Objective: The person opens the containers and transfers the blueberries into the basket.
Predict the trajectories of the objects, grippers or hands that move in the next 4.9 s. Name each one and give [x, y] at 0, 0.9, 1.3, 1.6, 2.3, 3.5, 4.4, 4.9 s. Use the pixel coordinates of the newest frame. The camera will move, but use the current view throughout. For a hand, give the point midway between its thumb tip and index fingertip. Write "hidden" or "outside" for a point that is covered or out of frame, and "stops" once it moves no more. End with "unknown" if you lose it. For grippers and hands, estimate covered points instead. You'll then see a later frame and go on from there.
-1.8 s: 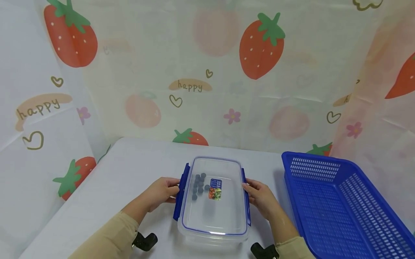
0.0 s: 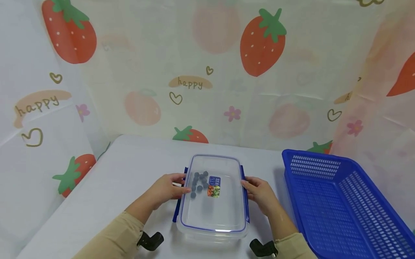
clear plastic lid with blue rim and label: [213, 192] [214, 192] [214, 192] [214, 192] [213, 192] [214, 192] [219, 188] [220, 186]

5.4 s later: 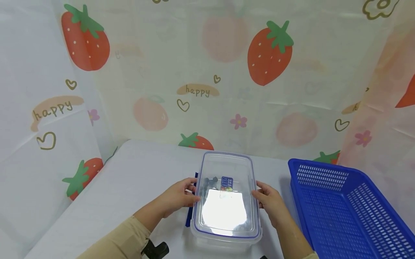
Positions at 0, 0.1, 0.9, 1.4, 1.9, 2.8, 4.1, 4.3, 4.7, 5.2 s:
clear plastic lid with blue rim and label: [226, 194] [226, 193] [223, 188] [199, 175] [170, 176] [140, 190] [143, 201] stops
left hand: [199, 184] [199, 184] [194, 180] [172, 171] [145, 173] [120, 190] [124, 197] [123, 197] [120, 190] [127, 170]
right hand: [248, 181] [248, 182] [247, 178] [226, 173] [198, 177] [167, 194] [165, 207] [165, 206] [162, 196] [170, 170]

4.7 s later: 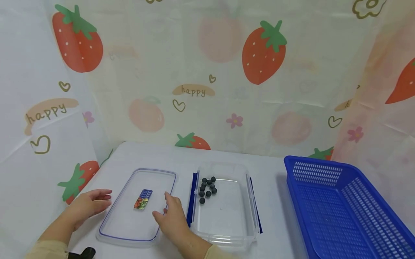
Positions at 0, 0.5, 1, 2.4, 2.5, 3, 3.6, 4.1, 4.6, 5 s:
left hand: [117, 192] [124, 172] [138, 155] [197, 179] [201, 184] [205, 199] unknown
right hand: [160, 196] [167, 170] [198, 147] [243, 161] [243, 162] [242, 162] [238, 161] [229, 155] [215, 159] [206, 168]

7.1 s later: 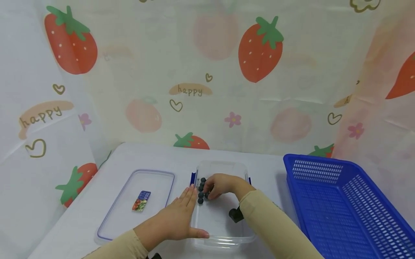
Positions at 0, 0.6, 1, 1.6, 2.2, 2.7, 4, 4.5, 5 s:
blueberry: [206, 195] [209, 188] [208, 182] [240, 152] [283, 145] [312, 157] [301, 189] hidden hidden
right hand: [205, 192] [207, 185] [206, 177] [235, 152] [274, 145] [301, 155] [305, 178] [304, 165] [284, 151]

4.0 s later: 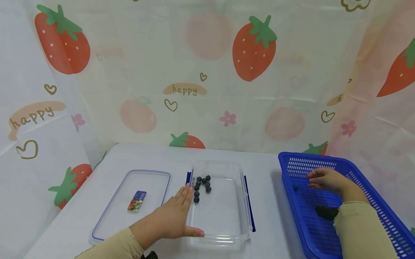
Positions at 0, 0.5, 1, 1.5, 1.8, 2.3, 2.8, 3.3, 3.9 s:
right hand: [299, 176] [298, 162] [279, 149] [246, 146] [227, 150] [198, 166] [197, 185] [197, 194] [196, 195]

